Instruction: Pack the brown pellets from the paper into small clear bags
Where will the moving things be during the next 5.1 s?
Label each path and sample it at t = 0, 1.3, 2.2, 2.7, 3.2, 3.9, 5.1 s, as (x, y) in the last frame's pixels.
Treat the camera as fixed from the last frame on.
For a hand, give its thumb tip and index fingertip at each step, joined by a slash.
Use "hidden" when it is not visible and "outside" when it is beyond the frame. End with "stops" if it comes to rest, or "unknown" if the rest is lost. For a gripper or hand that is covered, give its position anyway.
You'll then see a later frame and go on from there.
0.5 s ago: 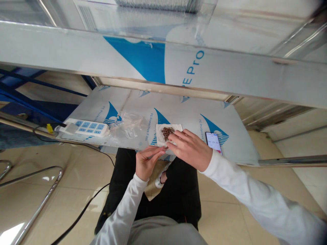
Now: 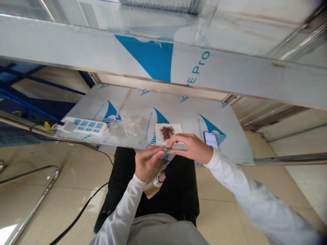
small clear zip bag: (167, 154) (164, 158) (169, 163) (171, 161) (189, 133) stops
small clear zip bag: hidden hidden hidden hidden hidden (136, 130) (164, 165)
left hand: (163, 153)/(165, 149) (165, 156)/(165, 155) (172, 160)/(170, 160) (171, 156)/(171, 160) (133, 130)/(132, 128) (137, 126)/(137, 127) (165, 169)/(166, 173)
right hand: (170, 153)/(170, 149) (173, 155)/(171, 157) (175, 161)/(172, 163) (177, 159)/(176, 159) (193, 124)/(198, 124) (140, 121)/(142, 127) (166, 165)/(160, 162)

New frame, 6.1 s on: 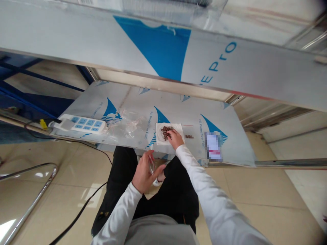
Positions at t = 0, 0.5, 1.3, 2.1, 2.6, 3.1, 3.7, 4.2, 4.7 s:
small clear zip bag: (152, 165) (154, 155) (163, 140) (161, 141) (153, 144) (153, 145) (154, 142) (158, 144) (157, 144)
left hand: (162, 166)/(155, 153) (158, 151)/(155, 144) (168, 140)/(164, 134) (169, 141)/(163, 136) (160, 142)/(153, 138) (160, 143)/(153, 139) (162, 142)/(155, 137) (165, 144)/(159, 138) (164, 143)/(156, 138)

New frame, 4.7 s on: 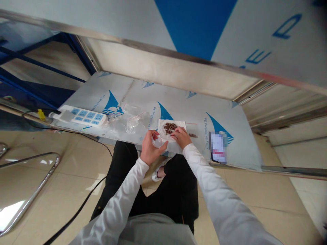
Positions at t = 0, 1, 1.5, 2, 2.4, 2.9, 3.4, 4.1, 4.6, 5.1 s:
small clear zip bag: (159, 142) (173, 160) (175, 168) (181, 169) (183, 173) (184, 167) (185, 169) (194, 132) stops
small clear zip bag: hidden hidden hidden hidden hidden hidden hidden (132, 124) (144, 128) (152, 151)
left hand: (166, 142)/(158, 135) (167, 147)/(165, 147) (169, 150)/(168, 150) (178, 159)/(175, 158) (181, 161)/(178, 164) (180, 159)/(178, 164) (177, 161)/(173, 166) (137, 128)/(131, 122) (142, 131)/(143, 130) (144, 151)/(146, 149)
right hand: (171, 136)/(171, 136) (176, 151)/(175, 141) (178, 151)/(176, 151) (181, 157)/(181, 163) (181, 162)/(180, 162) (185, 159)/(184, 161) (184, 159)/(183, 161) (194, 128)/(201, 123) (151, 128)/(152, 121) (162, 150)/(161, 149)

